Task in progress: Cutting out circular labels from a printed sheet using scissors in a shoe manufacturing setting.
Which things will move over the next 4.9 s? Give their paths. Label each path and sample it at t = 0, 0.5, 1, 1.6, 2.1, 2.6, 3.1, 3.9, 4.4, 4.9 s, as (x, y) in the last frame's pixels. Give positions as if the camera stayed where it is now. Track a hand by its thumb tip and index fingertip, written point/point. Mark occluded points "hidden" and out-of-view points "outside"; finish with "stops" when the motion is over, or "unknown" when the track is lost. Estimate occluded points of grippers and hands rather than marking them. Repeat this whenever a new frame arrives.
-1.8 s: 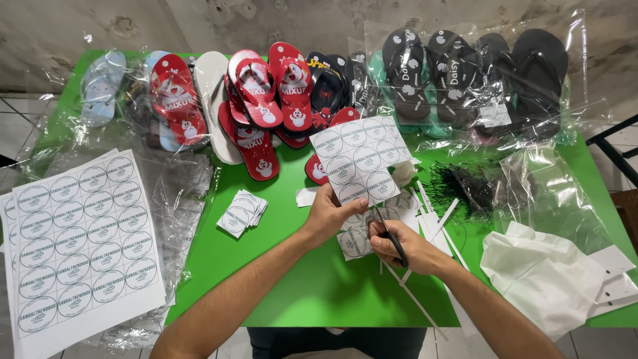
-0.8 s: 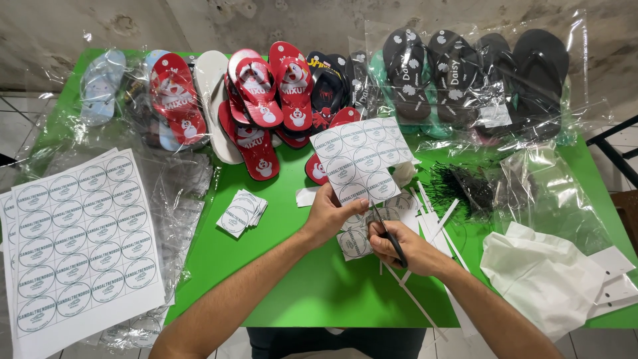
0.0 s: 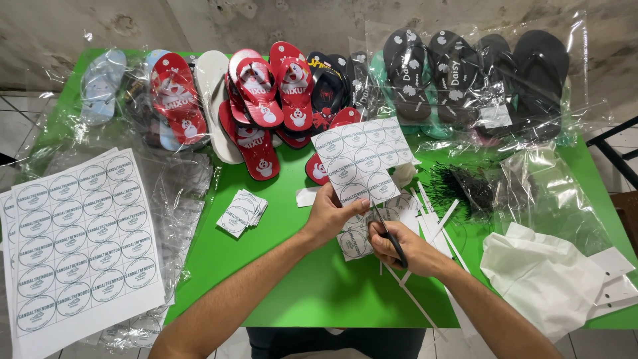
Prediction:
partly cut printed label sheet: (362, 159) (362, 158) (364, 159) (364, 159) (366, 161) (367, 167) (367, 170) stops
left hand: (372, 202)/(362, 193) (371, 202)/(361, 195) (373, 205)/(363, 197) (373, 205)/(364, 198) (375, 206)/(367, 201) (377, 208)/(369, 201) (378, 210)/(369, 201) (383, 212)/(372, 200) stops

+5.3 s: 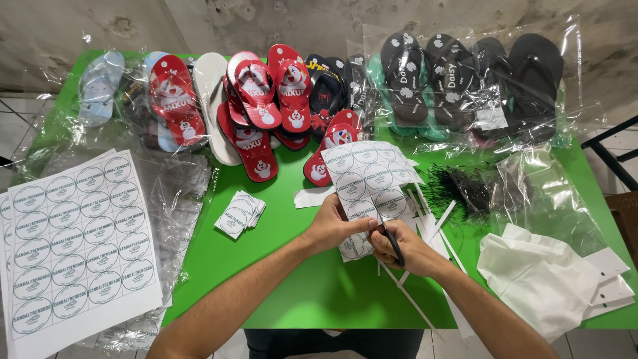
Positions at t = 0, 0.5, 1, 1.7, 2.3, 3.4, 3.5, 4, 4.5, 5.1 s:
partly cut printed label sheet: (367, 176) (369, 176) (368, 175) (361, 179) (347, 169) (363, 177) (357, 185) (348, 174) (330, 159) (330, 156)
black-handled scissors: (386, 231) (386, 231) (386, 231) (382, 237) (411, 217) (423, 210) (423, 211) (421, 207) (400, 227) (395, 230)
left hand: (381, 219)/(374, 206) (383, 221)/(376, 206) (382, 221)/(372, 208) (356, 189)/(353, 188) (355, 182)/(351, 176) (348, 196)/(356, 193) (339, 186)/(356, 189) (354, 196)/(351, 187) (344, 183)/(334, 178) (345, 185)/(338, 178)
right hand: (370, 230)/(386, 250) (371, 229)/(385, 251) (367, 229)/(384, 250) (357, 245)/(377, 259) (388, 211)/(389, 220) (389, 211)/(400, 212) (386, 215)/(396, 216) (397, 196)/(401, 203) (379, 233)/(389, 240) (372, 237)/(390, 247)

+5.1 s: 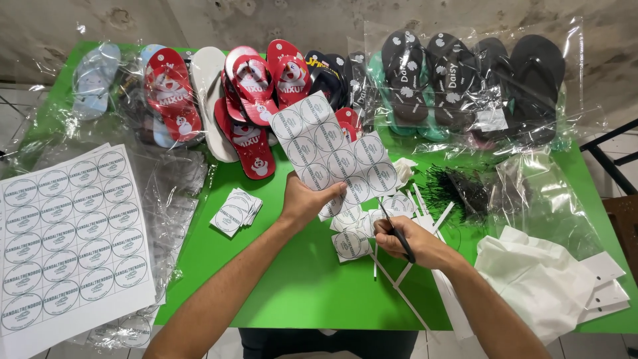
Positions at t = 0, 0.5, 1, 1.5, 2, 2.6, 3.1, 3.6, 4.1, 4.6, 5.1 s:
partly cut printed label sheet: (330, 156) (333, 159) (334, 159) (334, 160) (336, 161) (338, 164) (339, 164) (340, 166) (341, 168) stops
left hand: (345, 184)/(337, 177) (344, 189)/(338, 183) (347, 187)/(342, 181) (343, 192)/(337, 188) (343, 194)/(336, 191) (352, 191)/(345, 187) (347, 196)/(340, 194) (350, 195)/(343, 193) (353, 195)/(346, 190) (355, 196)/(347, 189) (353, 201)/(346, 196)

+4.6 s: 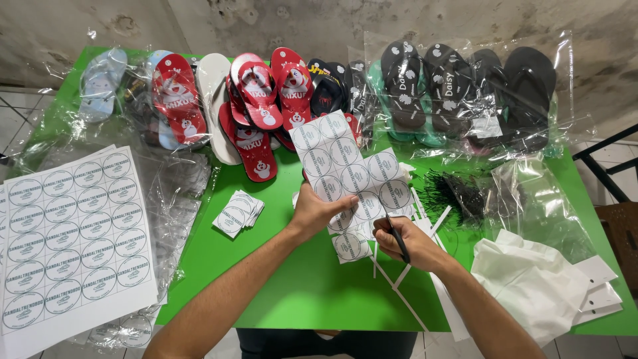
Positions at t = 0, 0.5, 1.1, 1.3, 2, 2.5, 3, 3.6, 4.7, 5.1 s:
left hand: (356, 197)/(348, 191) (354, 202)/(347, 198) (359, 201)/(351, 197) (351, 205)/(343, 202) (362, 201)/(353, 196) (361, 204)/(352, 197) (360, 205)/(352, 198) (361, 205)/(353, 199) (361, 201)/(349, 202) (366, 208)/(355, 209)
right hand: (372, 232)/(387, 245) (372, 233)/(387, 244) (370, 233)/(387, 242) (370, 233)/(386, 244) (368, 232)/(386, 245) (367, 231)/(383, 244) (367, 230)/(383, 245) (367, 230)/(385, 244) (362, 239)/(385, 248) (363, 240)/(383, 247)

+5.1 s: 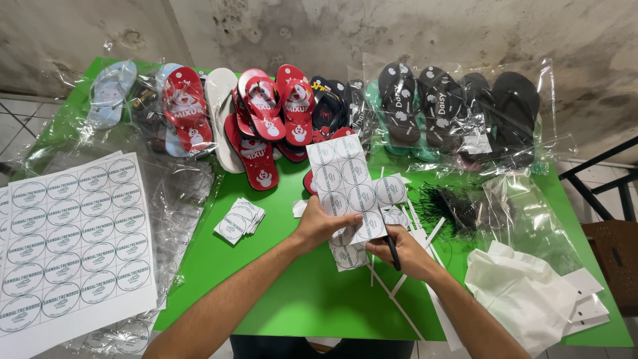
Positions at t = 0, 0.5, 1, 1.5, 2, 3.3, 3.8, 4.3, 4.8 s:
right hand: (363, 247)/(382, 254) (367, 247)/(378, 252) (365, 249)/(379, 252) (366, 248)/(376, 249) (366, 248)/(373, 246) (364, 247)/(369, 241) (363, 246)/(369, 241) (362, 243)/(371, 242) (362, 244)/(375, 244)

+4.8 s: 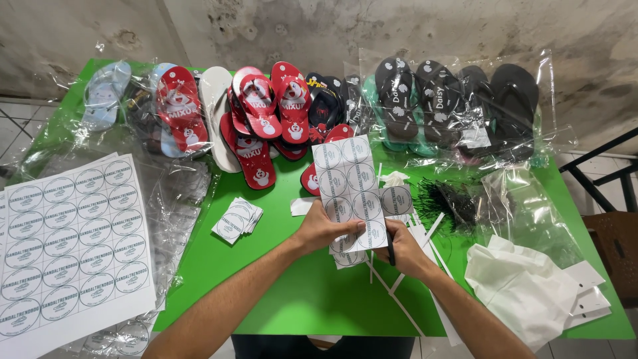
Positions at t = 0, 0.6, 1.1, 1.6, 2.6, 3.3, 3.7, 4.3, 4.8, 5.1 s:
partly cut printed label sheet: (351, 192) (351, 193) (352, 194) (353, 194) (354, 197) (352, 196) (352, 197) (369, 198) (370, 206) (394, 177)
black-handled scissors: (389, 243) (389, 241) (389, 242) (389, 242) (388, 243) (387, 241) (409, 220) (417, 218) (433, 213) (448, 216)
left hand: (368, 220)/(360, 218) (369, 223)/(361, 219) (370, 224)/(363, 221) (371, 226)/(364, 220) (371, 228)/(364, 218) (368, 224)/(359, 221) (360, 225)/(354, 218) (355, 227)/(359, 211) (341, 211)/(353, 205) (322, 208)/(356, 178)
right hand: (360, 242)/(373, 242) (361, 240)/(374, 241) (363, 240)/(375, 244) (362, 238)/(375, 243) (361, 238)/(375, 244) (361, 239)/(373, 241) (385, 217)/(385, 218) (394, 207)/(402, 197) (415, 196)/(422, 194) (435, 193)/(445, 199)

